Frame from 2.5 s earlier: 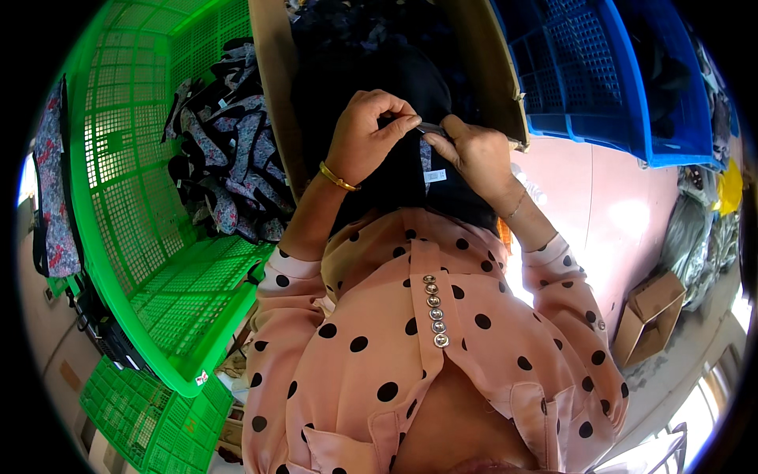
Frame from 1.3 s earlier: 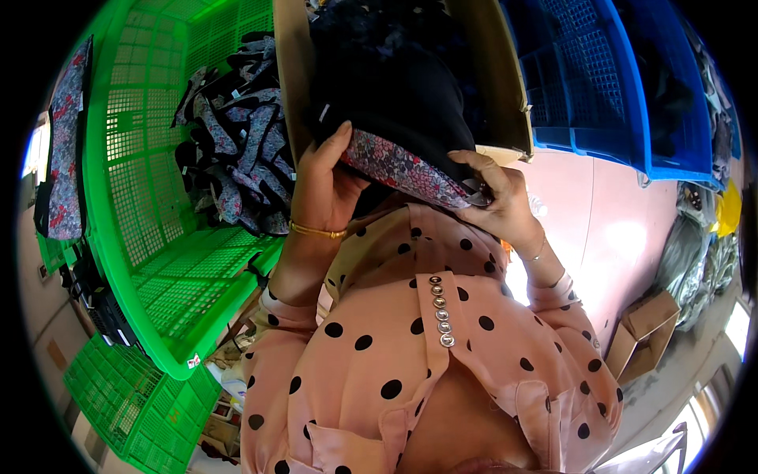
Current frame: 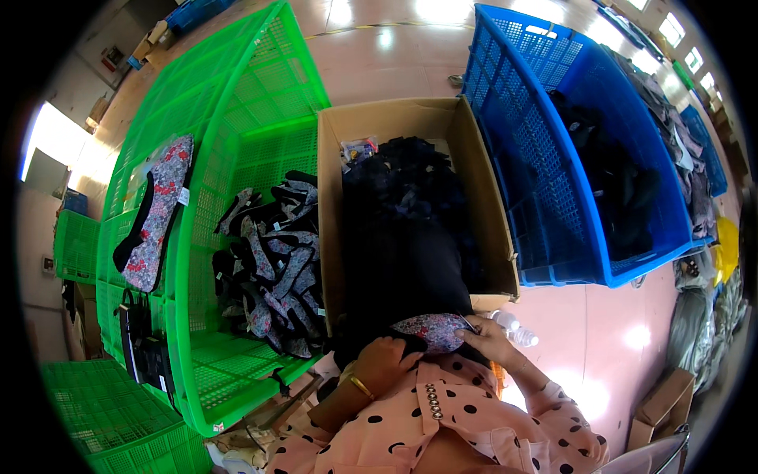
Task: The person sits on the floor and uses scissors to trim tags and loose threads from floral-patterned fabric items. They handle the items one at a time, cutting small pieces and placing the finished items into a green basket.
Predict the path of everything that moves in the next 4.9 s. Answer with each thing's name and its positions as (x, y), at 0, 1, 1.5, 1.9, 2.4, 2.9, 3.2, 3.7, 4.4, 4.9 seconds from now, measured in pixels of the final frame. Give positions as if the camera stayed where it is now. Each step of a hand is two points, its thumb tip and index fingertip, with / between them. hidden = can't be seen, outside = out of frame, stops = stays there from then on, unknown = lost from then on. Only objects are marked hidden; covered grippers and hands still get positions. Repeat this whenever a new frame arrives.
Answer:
small metal thread snips: (473, 326) (483, 328) (461, 354) (457, 332) (426, 259) (444, 278) (444, 268) (475, 254) (454, 257) (456, 274)
floral and black fabric shoe upper: (426, 333) (440, 336) (442, 367) (442, 356) (416, 273) (425, 292) (426, 289) (448, 289) hidden hidden
floral and black fabric shoe upper: hidden hidden hidden hidden hidden hidden hidden hidden (313, 257) (388, 318)
left hand: (415, 352)/(404, 348) (441, 368)/(423, 348) (442, 389)/(447, 373) (437, 366)/(437, 354) (408, 268)/(408, 262) (410, 295)/(413, 275) (407, 290)/(412, 269) (383, 262)/(379, 255) (318, 279)/(310, 269) (419, 325)/(418, 315)
right hand: (457, 332)/(457, 331) (465, 337)/(466, 319) (448, 377)/(440, 373) (442, 350)/(440, 355) (420, 275)/(428, 268) (434, 306)/(438, 284) (435, 287)/(443, 268) (465, 260)/(471, 254) (438, 264)/(433, 262) (438, 289)/(439, 292)

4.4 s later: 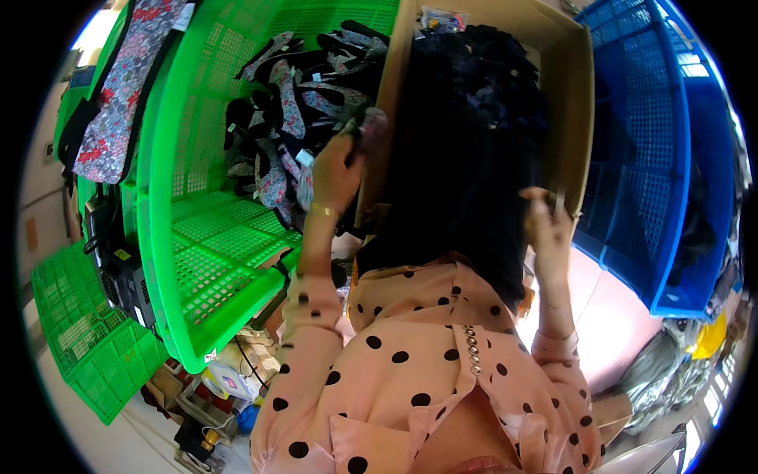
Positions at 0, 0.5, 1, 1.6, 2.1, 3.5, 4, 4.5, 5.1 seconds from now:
small metal thread snips: (553, 204) (544, 222) (535, 264) (525, 253) (544, 241) (519, 257) (544, 271) (607, 262) (532, 314)
floral and black fabric shoe upper: (362, 128) (450, 241) (462, 255) (462, 255) (488, 245) (487, 279) (491, 278) (495, 282) (508, 276)
left hand: (362, 156)/(355, 142) (479, 261)/(484, 249) (516, 239)/(501, 235) (521, 245)/(505, 241) (496, 224)/(499, 207) (495, 262)/(502, 252) (493, 287)/(506, 274) (490, 288)/(503, 277) (501, 293)/(512, 278)
right hand: (534, 203)/(524, 195) (519, 229)/(517, 233) (540, 255)/(533, 259) (511, 257)/(517, 266) (549, 241)/(532, 255) (515, 268)/(533, 263) (522, 284)/(527, 269) (586, 260)/(579, 269) (549, 294)/(555, 282)

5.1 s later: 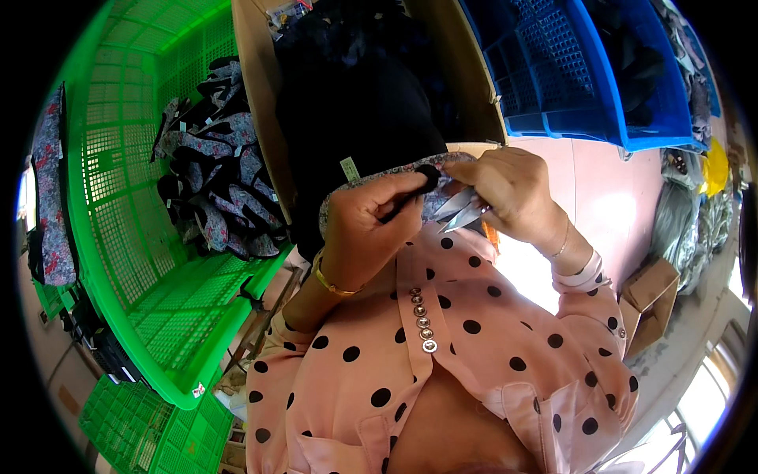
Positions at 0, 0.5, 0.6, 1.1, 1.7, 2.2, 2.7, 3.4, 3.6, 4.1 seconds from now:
small metal thread snips: (463, 210) (448, 202) (435, 215) (445, 190) (413, 176) (416, 162) (414, 150) (451, 136) (442, 142) (419, 137)
floral and black fabric shoe upper: (409, 184) (446, 255) (439, 259) (423, 230) (398, 220) (385, 188) (392, 164) (390, 161) (397, 162) (399, 161)
left hand: (412, 205)/(415, 184) (428, 264)/(432, 225) (416, 261)/(418, 229) (407, 226)/(411, 202) (408, 263)/(405, 218) (386, 196)/(380, 174) (357, 146)/(357, 128) (365, 143)/(366, 124) (387, 135)/(387, 127) (393, 130)/(389, 127)
right hand: (474, 180)/(465, 161) (449, 233)/(419, 205) (443, 251)/(410, 225) (431, 227)/(418, 218) (397, 212)/(403, 195) (405, 197)/(402, 172) (427, 156)/(422, 138) (446, 143)/(453, 137) (436, 154)/(452, 142) (416, 152)/(438, 145)

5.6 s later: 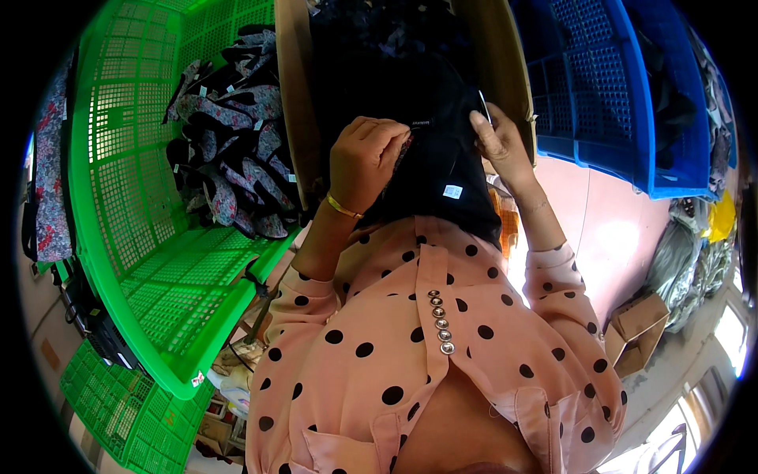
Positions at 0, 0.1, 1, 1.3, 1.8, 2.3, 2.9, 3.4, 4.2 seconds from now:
small metal thread snips: (484, 110) (491, 110) (422, 113) (466, 92) (500, 85) (482, 186) (497, 198) (492, 202) (460, 185)
floral and black fabric shoe upper: (429, 160) (428, 159) (422, 158) (422, 147) (425, 160) (405, 172) (445, 209) stops
left hand: (403, 132)/(403, 128) (398, 129)/(401, 127) (384, 125)/(385, 117) (386, 125)/(380, 93) (417, 162)/(420, 156) (368, 167)/(375, 153) (427, 201)/(430, 173) (446, 185)/(439, 185) (446, 178)/(434, 177)
right hand: (471, 113)/(475, 118) (471, 121)/(488, 114) (426, 120)/(456, 114) (450, 95)/(469, 100) (487, 88)/(474, 77) (456, 205)/(462, 162) (472, 210)/(465, 188) (470, 213)/(466, 190) (459, 196)/(482, 186)

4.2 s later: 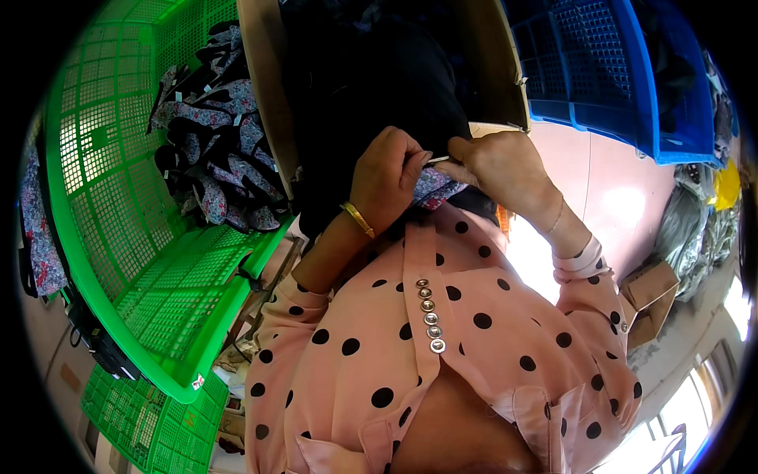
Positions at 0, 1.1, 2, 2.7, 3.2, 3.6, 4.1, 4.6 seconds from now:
small metal thread snips: (444, 159) (464, 147) (484, 132) (483, 186) (464, 217) (475, 202) (420, 73) (435, 121)
floral and black fabric shoe upper: (431, 190) (402, 175) (377, 144) (414, 174) (443, 238) (443, 233) (404, 96) (415, 137)
left hand: (426, 152)/(414, 153) (387, 169)/(403, 155) (415, 172)/(409, 161) (432, 233)/(404, 207) (440, 267)/(439, 241) (430, 242)/(429, 213) (390, 93)/(386, 77) (395, 130)/(395, 104)
right hand: (443, 171)/(469, 157) (439, 143)/(443, 152) (447, 152)/(461, 143) (463, 175)/(459, 149) (455, 273)/(457, 234) (445, 228)/(444, 230) (404, 95)/(415, 91) (433, 154)/(434, 118)

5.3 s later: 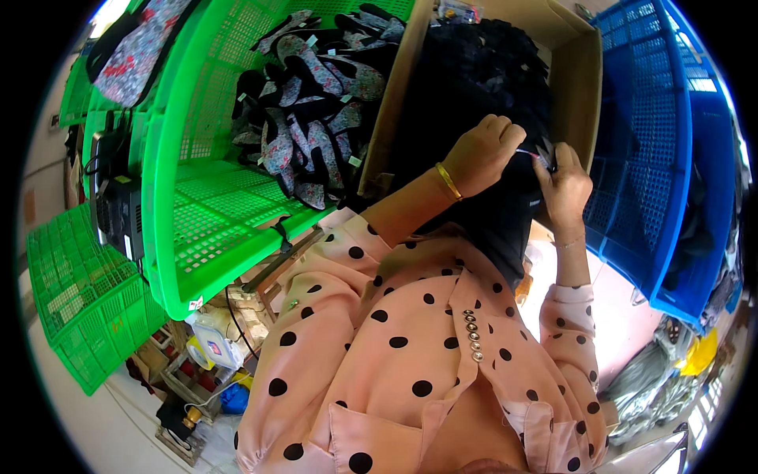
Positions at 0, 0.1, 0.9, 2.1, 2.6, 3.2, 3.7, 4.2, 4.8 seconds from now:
small metal thread snips: (546, 158) (538, 169) (626, 203) (537, 250) (536, 255) (534, 257) (535, 258) (553, 232) (577, 227)
floral and black fabric shoe upper: hidden hidden (335, 128) (482, 245) (468, 249) (481, 254) (465, 247) (503, 216) (507, 195)
left hand: (507, 148)/(514, 138) (509, 152)/(509, 139) (346, 140)/(334, 133) (494, 242)/(507, 221) (492, 207)/(492, 205) (509, 243)/(510, 234) (498, 207)/(495, 198) (504, 243)/(500, 232) (492, 186)/(496, 190)
right hand: (538, 161)/(553, 160) (533, 170)/(548, 176) (641, 207)/(614, 196) (517, 254)/(518, 235) (516, 257)/(517, 238) (514, 260)/(517, 241) (518, 258)/(519, 241) (541, 226)/(536, 225) (557, 216)/(556, 217)

